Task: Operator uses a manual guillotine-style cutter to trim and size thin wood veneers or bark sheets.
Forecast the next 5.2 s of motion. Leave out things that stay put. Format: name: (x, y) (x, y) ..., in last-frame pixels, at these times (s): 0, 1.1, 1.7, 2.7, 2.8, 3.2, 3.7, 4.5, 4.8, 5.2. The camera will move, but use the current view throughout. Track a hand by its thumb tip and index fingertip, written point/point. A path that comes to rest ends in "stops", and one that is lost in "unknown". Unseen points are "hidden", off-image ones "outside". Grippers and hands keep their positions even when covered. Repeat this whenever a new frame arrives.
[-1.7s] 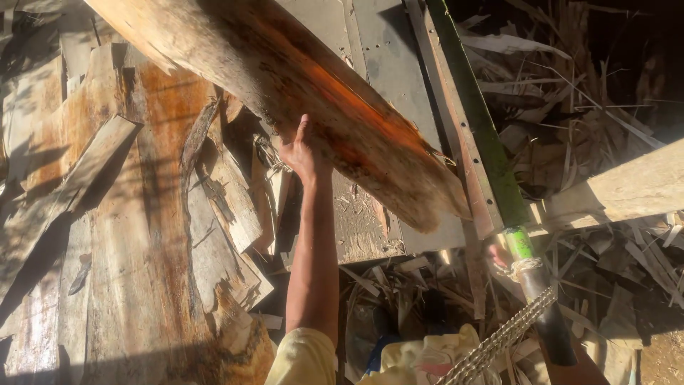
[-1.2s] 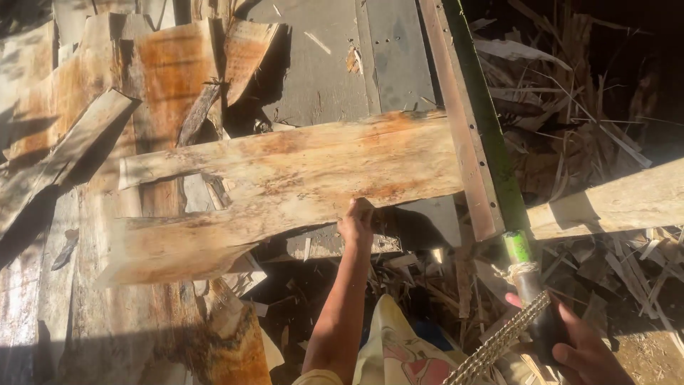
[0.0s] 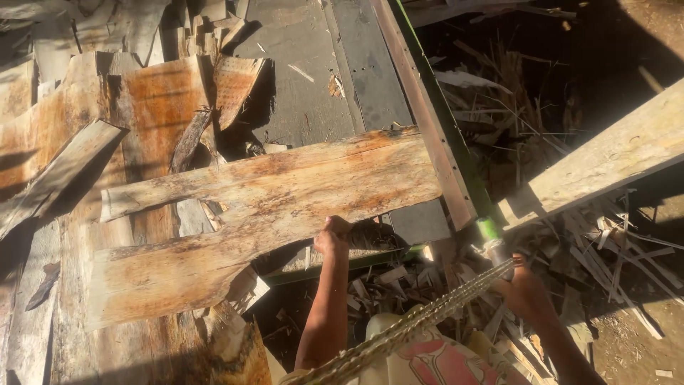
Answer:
large forked veneer sheet: (278, 209) (273, 210) (283, 211) (289, 249) (292, 250) (271, 240) (296, 142) (299, 221) (316, 234) (312, 240)
green guillotine blade arm with roped handle: (436, 123) (433, 139) (430, 142) (398, 101) stops
left hand: (328, 218)/(328, 223) (325, 219)/(326, 224) (322, 221)/(320, 228) (319, 276)/(315, 272) (318, 275)/(315, 270) (305, 264)/(298, 267) (347, 161)/(315, 162) (310, 331)/(303, 302) (331, 325)/(314, 297) (358, 250)/(331, 215)
right hand: (503, 276)/(515, 253) (493, 281)/(507, 279) (474, 280)/(492, 272) unknown

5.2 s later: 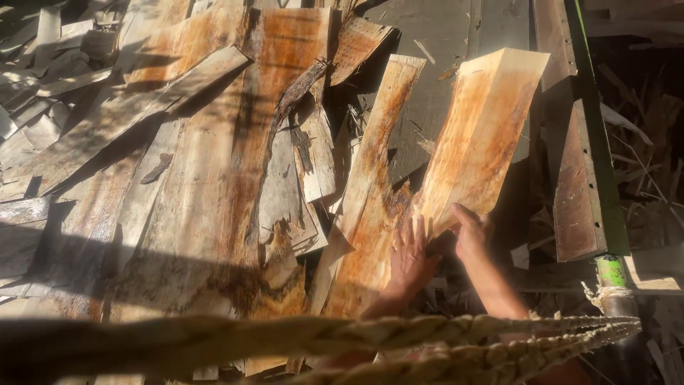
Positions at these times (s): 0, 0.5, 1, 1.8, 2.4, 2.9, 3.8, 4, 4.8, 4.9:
large forked veneer sheet: (390, 235) (369, 237) (369, 225) (428, 154) (446, 167) (458, 175) (458, 153) (454, 160) (456, 181) (454, 180)
narrow orange veneer strip: hidden (629, 99) (253, 109) (229, 191) stops
green guillotine blade arm with roped handle: (577, 128) (577, 128) (577, 128) (577, 128) (577, 128) (577, 128) (512, 144) (514, 151) (559, 157) (559, 157)
left hand: (434, 260)/(417, 218) (409, 231)/(404, 209) (404, 223)/(391, 197) (404, 210)/(377, 184) (394, 262)/(397, 274) (426, 277)/(426, 267) (418, 252)/(418, 241) (417, 255)/(417, 246) (403, 277)/(404, 272) (407, 284)/(405, 275)
right hand: (455, 206)/(458, 202) (566, 158)/(578, 151) (476, 229)/(485, 234) (462, 233)/(477, 221) (483, 281)/(483, 279) (529, 305)/(523, 298) (505, 350)/(515, 349) (506, 351)/(512, 349) (527, 332)/(509, 322) (508, 322)/(496, 309)

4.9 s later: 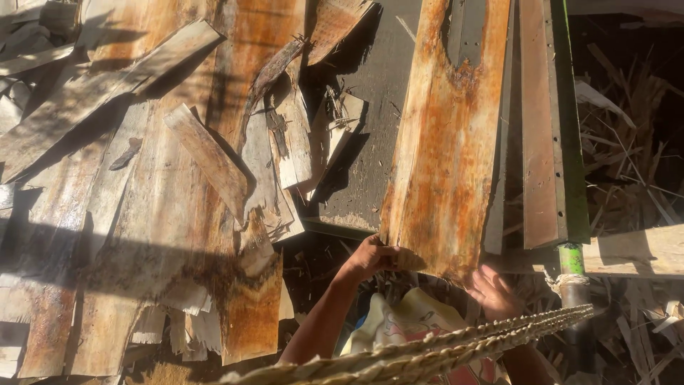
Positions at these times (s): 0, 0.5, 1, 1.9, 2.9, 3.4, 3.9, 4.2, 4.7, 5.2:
large forked veneer sheet: (447, 141) (471, 119) (447, 108) (465, 130) (465, 140) (477, 125) (454, 132) (463, 129) (470, 129) (471, 143)
green guillotine blade arm with roped handle: (550, 118) (550, 118) (550, 118) (562, 110) (545, 125) (561, 127) (575, 134) (583, 141) (571, 91) (571, 91)
left hand: (397, 247)/(396, 239) (431, 240)/(436, 230) (390, 203)/(423, 203) (419, 242)/(417, 232) (429, 244)/(425, 233) (437, 227)/(435, 216) (406, 227)/(404, 219) (407, 230)/(407, 222) (420, 237)/(431, 239) (427, 154)/(442, 161)
right hand: (495, 281)/(485, 268) (476, 236)/(475, 230) (401, 235)/(418, 212) (574, 310)/(566, 286) (550, 324)/(556, 302) (562, 318)/(569, 300) (569, 312)/(574, 294) (578, 304)/(586, 285) (501, 286)/(492, 272) (491, 271)/(482, 259)

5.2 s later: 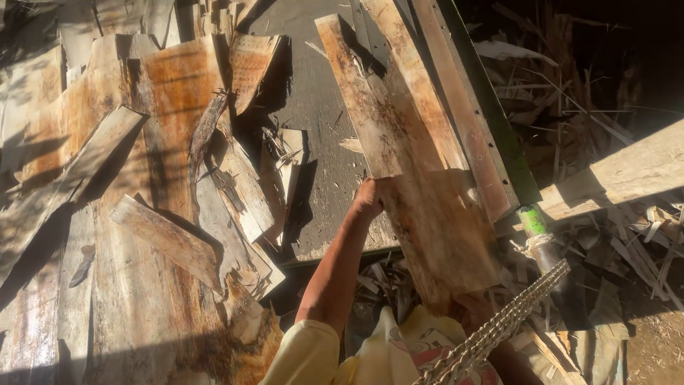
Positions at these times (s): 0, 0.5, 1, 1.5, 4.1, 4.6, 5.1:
large forked veneer sheet: (417, 155) (282, 145) (319, 168) (319, 165) (91, 292) outside hidden
green guillotine blade arm with roped handle: (476, 107) (476, 107) (468, 121) (456, 120) hidden hidden hidden
left hand: (380, 176)/(396, 177) (348, 175)/(343, 171) (373, 185)/(375, 188) (389, 184)/(391, 189) (151, 328)/(148, 313) outside (215, 247)/(184, 256)
right hand: (470, 271)/(459, 261) (553, 218)/(534, 210) (530, 291)/(538, 258) (508, 280)/(523, 262) unknown

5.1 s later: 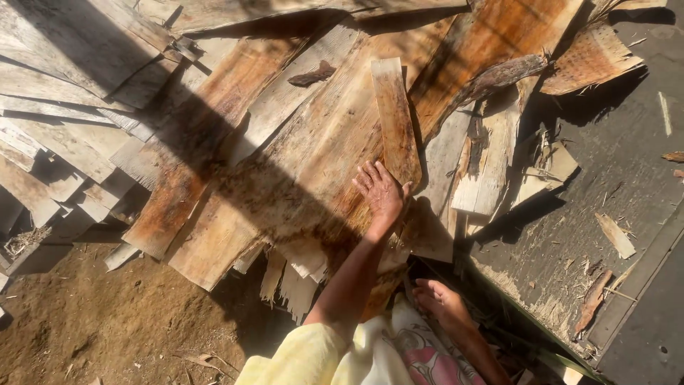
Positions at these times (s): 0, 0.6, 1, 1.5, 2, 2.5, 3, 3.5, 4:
narrow orange veneer strip: (395, 123) (513, 181) (607, 277) (633, 321) (640, 315) (639, 317) (632, 318) (593, 293) (588, 290)
left hand: (407, 181)/(379, 162) (479, 236)/(473, 220) (565, 322)/(559, 307) (594, 348)/(592, 332) (599, 337)/(607, 301) (596, 337)/(608, 307) (595, 337)/(600, 310) (567, 331)/(565, 286) (590, 306)/(609, 295)
right hand: (421, 295)/(418, 281) (488, 309)/(490, 290) (529, 346)/(538, 324) outside outside outside outside outside outside

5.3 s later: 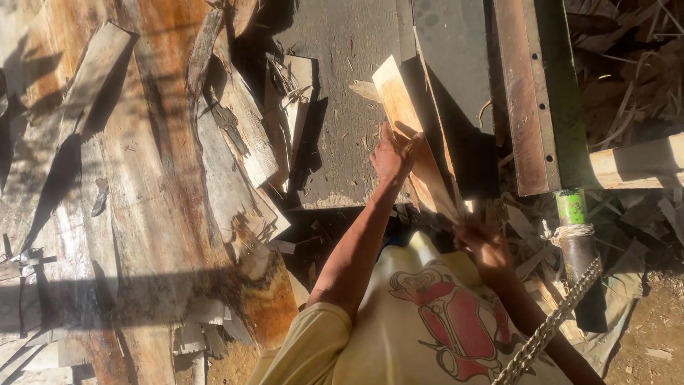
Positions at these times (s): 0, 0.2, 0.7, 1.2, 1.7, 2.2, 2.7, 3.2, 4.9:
narrow orange veneer strip: (413, 139) (424, 155) (452, 177) (433, 172) (382, 146) (412, 121) (412, 118) (400, 121) (275, 255)
green guillotine blade arm with roped handle: (540, 80) (540, 80) (540, 80) (540, 80) (540, 80) (526, 59) (499, 76) (507, 63) hidden
left hand: (424, 139)/(383, 121) (423, 136)/(381, 120) (418, 145)/(392, 140) (417, 161)/(416, 156) (366, 153)/(364, 152) (400, 128)/(395, 128) (407, 127)/(401, 126) (388, 140)/(394, 145) (290, 284)/(281, 265)
right hand: (459, 231)/(456, 233) (475, 251)/(470, 246) (512, 262)/(511, 271) (493, 245)/(483, 246) (558, 226)/(553, 223) (542, 275)/(554, 243) (509, 264)/(530, 244) (526, 267)/(544, 263) (443, 235)/(441, 229)

